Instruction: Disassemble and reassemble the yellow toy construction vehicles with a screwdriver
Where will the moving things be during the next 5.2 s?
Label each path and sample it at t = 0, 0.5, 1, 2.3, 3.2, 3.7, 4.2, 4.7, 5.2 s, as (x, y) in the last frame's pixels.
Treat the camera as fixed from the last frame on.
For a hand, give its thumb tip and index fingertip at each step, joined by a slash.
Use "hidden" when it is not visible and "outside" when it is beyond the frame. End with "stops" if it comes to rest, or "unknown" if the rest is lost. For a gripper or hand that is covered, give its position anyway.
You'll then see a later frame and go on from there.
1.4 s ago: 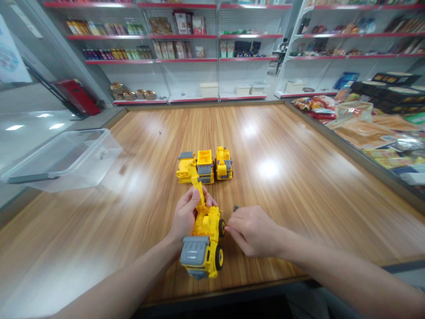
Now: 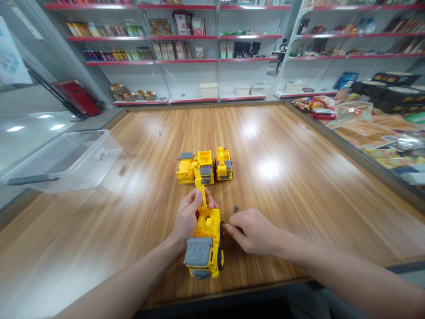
black screwdriver: (235, 229) (236, 227) (236, 225) (238, 222) (249, 204) (240, 223) (252, 202) (258, 212) (256, 223)
black and yellow toy wheel: (222, 229) (222, 228) (222, 227) (221, 227) (221, 222) (225, 222) (240, 200) (244, 200) (244, 200)
left hand: (205, 191)/(207, 195) (202, 191)/(206, 194) (199, 190)/(206, 194) (196, 191)/(203, 194) (196, 191)/(202, 193) (199, 191)/(204, 193) (195, 190)/(201, 192) (198, 194)/(203, 192) (199, 195)/(204, 191)
right hand: (228, 228)/(238, 236) (230, 230)/(233, 233) (229, 229)/(234, 232) (229, 228)/(231, 227) (244, 207)/(247, 208) (231, 232)/(226, 215) (241, 208)/(239, 198) (240, 226)/(235, 228) unknown

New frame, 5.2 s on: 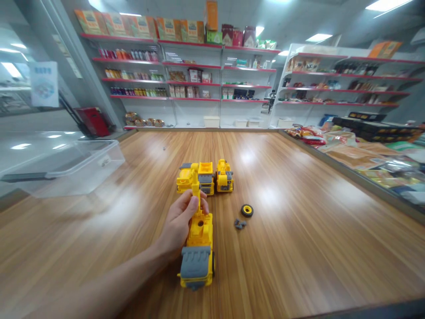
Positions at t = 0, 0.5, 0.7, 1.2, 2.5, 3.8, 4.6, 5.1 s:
yellow toy crane truck: (199, 240) (197, 239) (198, 238) (197, 243) (207, 237) (212, 213) stops
black screwdriver: (259, 228) (257, 241) (254, 206) (250, 218) (241, 226) (246, 221) (241, 227) (239, 229)
black and yellow toy wheel: hidden hidden hidden hidden hidden (226, 217) (217, 229) (222, 230)
black and yellow toy wheel: hidden hidden hidden hidden hidden (227, 231) (223, 241) (222, 244)
left hand: (198, 198)/(203, 195) (196, 197)/(202, 198) (197, 196)/(202, 197) (200, 199)/(205, 200) (201, 196)/(203, 191) (221, 225)/(218, 198) (206, 235)/(209, 195) (212, 235)/(210, 194)

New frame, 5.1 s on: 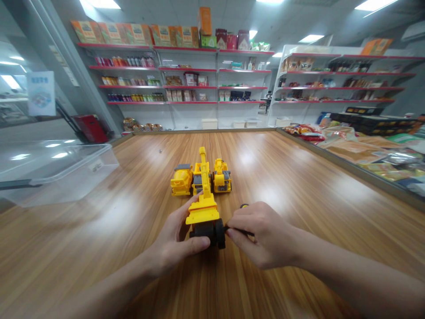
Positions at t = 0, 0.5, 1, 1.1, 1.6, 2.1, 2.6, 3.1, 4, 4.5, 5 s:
black screwdriver: (239, 231) (228, 234) (242, 237) (241, 236) (242, 231) (244, 231) (237, 226) (242, 227) stops
left hand: (208, 239)/(207, 194) (205, 231)/(210, 201) (204, 234)/(215, 207) (204, 237)/(213, 204) (207, 240)/(208, 199) (212, 241)/(211, 200) (213, 234)/(214, 203) (213, 234)/(212, 199) (214, 235)/(213, 202) (214, 232)/(214, 201) (214, 232)/(212, 199)
right hand: (233, 235)/(244, 244) (233, 240)/(242, 247) (229, 241)/(241, 256) (228, 242)/(231, 259) (228, 238)/(233, 255) (231, 232)/(238, 251) (237, 231)/(237, 236) (235, 230)/(239, 238) (229, 232)/(233, 232) (236, 230)/(239, 236) (231, 241)/(226, 219)

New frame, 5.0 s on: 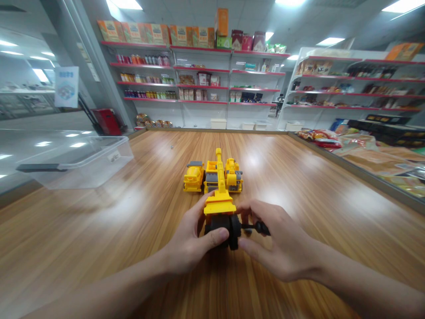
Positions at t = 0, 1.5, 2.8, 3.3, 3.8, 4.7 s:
yellow toy crane truck: (220, 213) (216, 210) (215, 211) (215, 211) (210, 207) (209, 213)
black screwdriver: (256, 228) (275, 223) hidden hidden (253, 220) (249, 238)
black and yellow toy wheel: (236, 227) (268, 230) (269, 230) (269, 230) hidden hidden
black and yellow toy wheel: (234, 244) (230, 235) (229, 235) (230, 236) (228, 237) (225, 238)
left hand: (227, 231)/(226, 198) (224, 223)/(220, 194) (222, 223)/(218, 195) (223, 223)/(218, 195) (217, 215)/(217, 197) (206, 212)/(214, 202)
right hand: (243, 242)/(239, 219) (275, 237)/(272, 222) unknown

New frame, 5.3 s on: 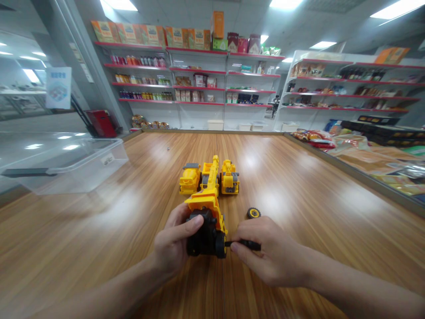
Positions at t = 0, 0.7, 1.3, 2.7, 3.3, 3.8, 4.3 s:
black screwdriver: (245, 245) (247, 247) (233, 238) (246, 239) (247, 240) (246, 237) (246, 236)
black and yellow toy wheel: (220, 245) (224, 248) (225, 240) (224, 241) (224, 241) (225, 237) (228, 237)
left hand: (202, 216)/(210, 206) (206, 223)/(210, 203) (211, 213)/(215, 203) (210, 225)/(205, 190) (210, 224)/(204, 188) (212, 223)/(211, 195) (209, 220)/(205, 190)
right hand: (238, 249)/(238, 257) (237, 250)/(245, 266) (237, 242)/(243, 250) (239, 246)/(236, 249) (238, 246)/(238, 252) (233, 248)/(228, 227) (234, 251)/(231, 230)

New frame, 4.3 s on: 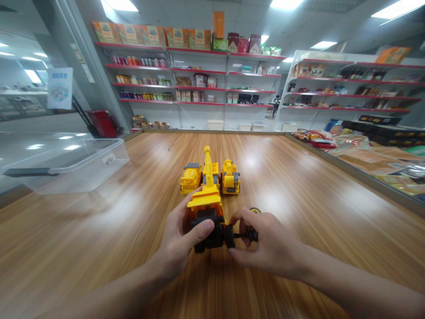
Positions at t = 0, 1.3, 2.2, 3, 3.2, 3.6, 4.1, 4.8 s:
yellow toy crane truck: (206, 211) (204, 210) (206, 207) (217, 204) (223, 201) (223, 202) (219, 221) (207, 211)
black screwdriver: (247, 236) (240, 235) (256, 215) (253, 227) (257, 212) (258, 216) (250, 217) (254, 220)
black and yellow toy wheel: (230, 237) (230, 234) (242, 215) hidden hidden hidden hidden hidden
left hand: (210, 220)/(207, 189) (209, 217)/(205, 188) (214, 213)/(205, 192) (207, 213)/(202, 191) (208, 215)/(209, 188) (226, 222)/(219, 200) (228, 231)/(233, 208) (226, 218)/(229, 205)
right hand: (236, 251)/(232, 230) (241, 242)/(234, 235) (260, 217)/(256, 220) (234, 229)/(241, 227) (243, 210)/(242, 213) (237, 219)/(236, 211) (236, 220)/(235, 226) (244, 216)/(247, 232)

